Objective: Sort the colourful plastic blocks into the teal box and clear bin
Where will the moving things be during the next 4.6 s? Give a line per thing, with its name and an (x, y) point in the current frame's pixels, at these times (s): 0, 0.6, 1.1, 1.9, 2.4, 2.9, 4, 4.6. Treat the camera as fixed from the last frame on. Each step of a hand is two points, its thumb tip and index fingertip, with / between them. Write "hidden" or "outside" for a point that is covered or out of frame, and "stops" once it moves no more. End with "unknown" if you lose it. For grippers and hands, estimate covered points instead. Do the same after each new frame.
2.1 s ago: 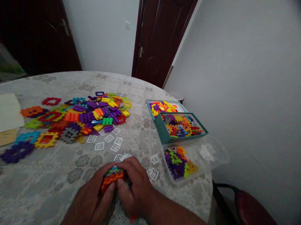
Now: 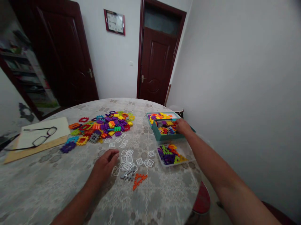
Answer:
grey plastic block: (128, 176) (128, 176) (133, 174) (172, 145) hidden hidden hidden hidden
orange triangular block: (139, 181) (139, 181) (139, 181) (145, 179) (141, 177) (166, 146) hidden hidden
left hand: (120, 154)/(119, 153) (121, 180)/(120, 165) (127, 181)/(127, 169) (142, 186)/(141, 183) (139, 178)/(140, 177) (120, 174)/(120, 166) (128, 170)/(119, 152) (128, 171)/(118, 151)
right hand: (177, 125)/(175, 123) (144, 159)/(142, 155) (137, 175)/(137, 171) (171, 145)/(168, 144) (144, 168)/(140, 166) (169, 145)/(166, 145) (131, 159)/(132, 151) (120, 142)/(121, 138)

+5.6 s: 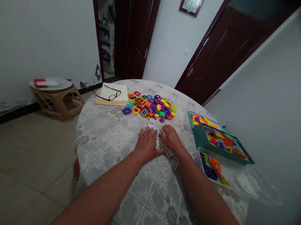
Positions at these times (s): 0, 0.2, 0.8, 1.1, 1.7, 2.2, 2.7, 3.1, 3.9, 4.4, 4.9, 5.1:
left hand: (163, 151)/(158, 131) (163, 151)/(157, 130) (163, 151)/(157, 130) (163, 151)/(156, 130) (162, 150)/(157, 129) (160, 145)/(163, 135) (152, 137)/(160, 130) (154, 139)/(160, 134) (161, 140)/(164, 134) (157, 140)/(158, 139) (152, 145)/(152, 139) (151, 146)/(150, 145)
right hand: (162, 130)/(160, 132) (156, 125)/(154, 121) (158, 125)/(157, 123) (157, 124)/(156, 122) (164, 131)/(159, 128) (163, 148)/(167, 138) (176, 135)/(172, 130) (165, 147)/(165, 140) (171, 141)/(168, 144) (163, 145)/(161, 142) (166, 144)/(163, 141) (168, 149)/(168, 147)

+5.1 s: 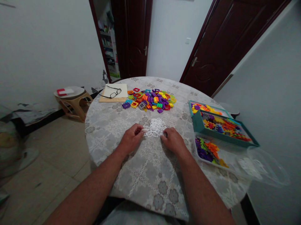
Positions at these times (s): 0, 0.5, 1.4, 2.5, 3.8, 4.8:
small stack of white lattice pieces: hidden (153, 138) (152, 140) (152, 138) (152, 137) (180, 128)
left hand: (144, 132)/(144, 131) (148, 140)/(151, 139) (150, 141)/(152, 140) (149, 141)/(153, 134) (149, 140)/(151, 136) (145, 134)/(145, 130)
right hand: (163, 136)/(163, 134) (158, 137)/(157, 138) (160, 134)/(160, 130) (163, 133)/(161, 136) (158, 140)/(154, 138) (183, 134)/(177, 126)

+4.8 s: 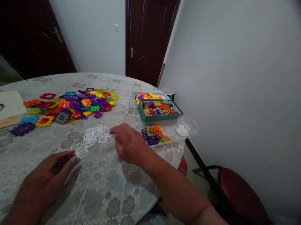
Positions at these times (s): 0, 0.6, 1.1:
small stack of white lattice pieces: (113, 134) (179, 124) hidden
left hand: (73, 161)/(75, 155) (75, 164)/(75, 155) (77, 165)/(82, 153)
right hand: (119, 140)/(109, 133) (181, 123)/(180, 117) (101, 143)/(99, 136)

